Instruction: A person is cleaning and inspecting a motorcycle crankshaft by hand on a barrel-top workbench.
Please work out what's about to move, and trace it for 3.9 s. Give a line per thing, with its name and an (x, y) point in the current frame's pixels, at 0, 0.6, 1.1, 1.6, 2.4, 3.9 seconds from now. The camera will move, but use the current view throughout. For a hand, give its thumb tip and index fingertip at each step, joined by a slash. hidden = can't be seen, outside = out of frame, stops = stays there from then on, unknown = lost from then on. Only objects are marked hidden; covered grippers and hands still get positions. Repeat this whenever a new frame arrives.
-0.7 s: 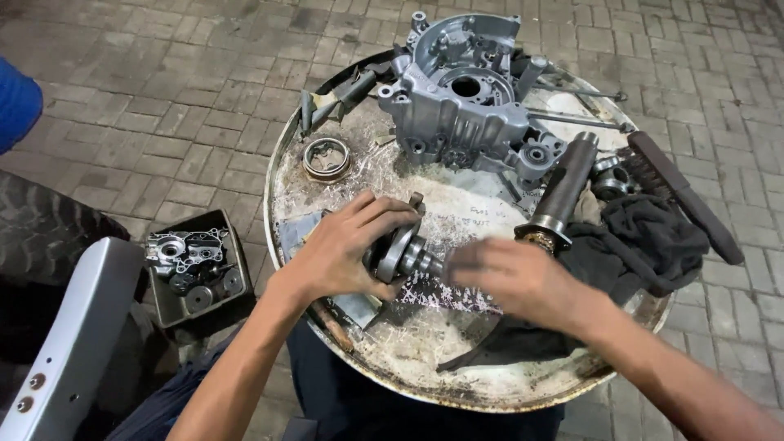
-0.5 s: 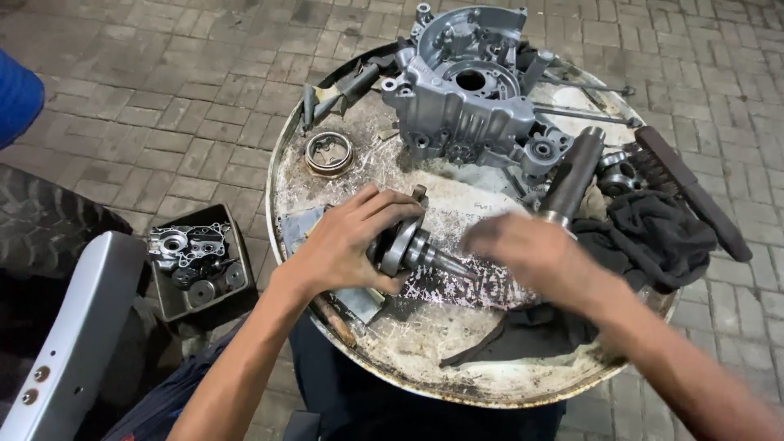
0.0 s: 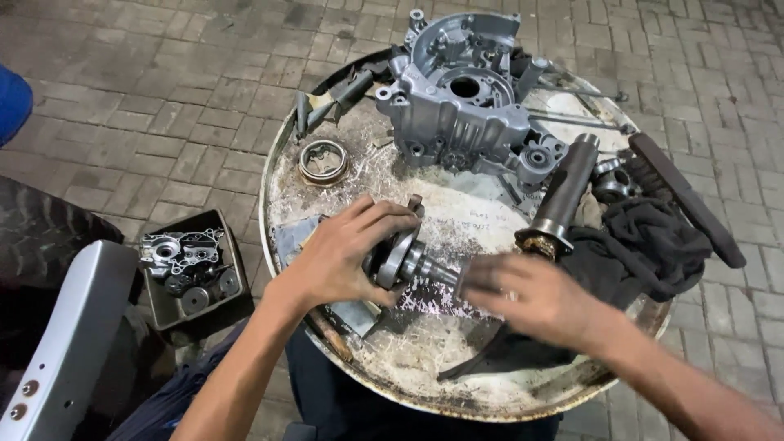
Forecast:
right hand: (489, 308)/(462, 299) (491, 285)/(461, 284) (477, 300)/(452, 304) (474, 303)/(455, 311) (497, 265)/(485, 265) (482, 284)/(466, 286)

